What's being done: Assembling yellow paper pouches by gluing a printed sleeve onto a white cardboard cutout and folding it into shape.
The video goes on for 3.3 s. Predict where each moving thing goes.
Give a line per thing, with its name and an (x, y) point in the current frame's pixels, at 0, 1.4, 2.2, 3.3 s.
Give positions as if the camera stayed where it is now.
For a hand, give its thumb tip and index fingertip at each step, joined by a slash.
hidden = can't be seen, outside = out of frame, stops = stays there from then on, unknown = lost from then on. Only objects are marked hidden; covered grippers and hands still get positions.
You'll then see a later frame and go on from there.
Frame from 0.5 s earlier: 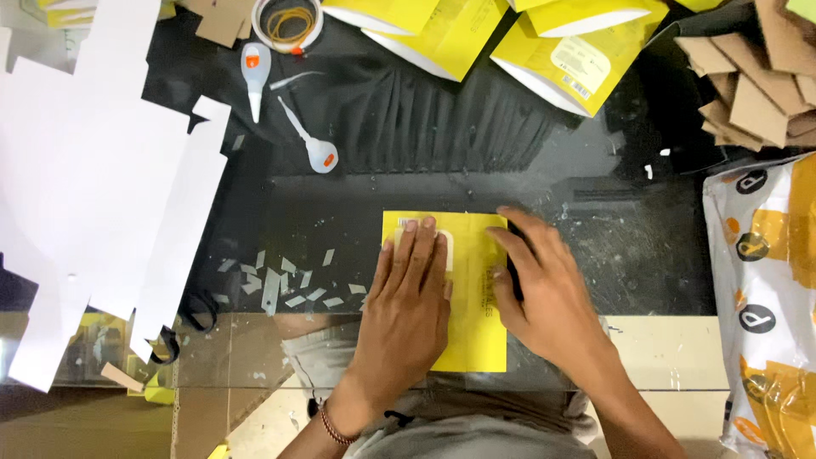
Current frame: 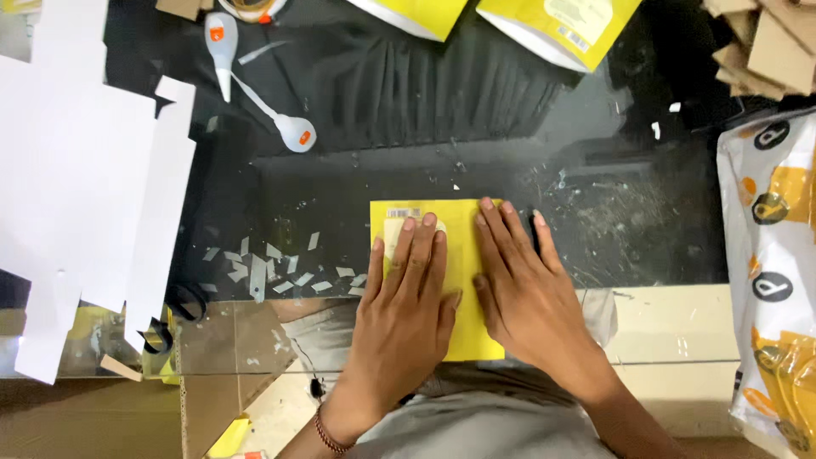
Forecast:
yellow printed paper pouch: (439, 279) (453, 277) (428, 267) (422, 270)
left hand: (452, 289)/(442, 235) (391, 351)/(391, 327) (409, 317)/(406, 285) (381, 300)/(381, 272)
right hand: (483, 275)/(477, 218) (526, 259)/(535, 213) (501, 296)/(511, 270) (552, 254)/(551, 228)

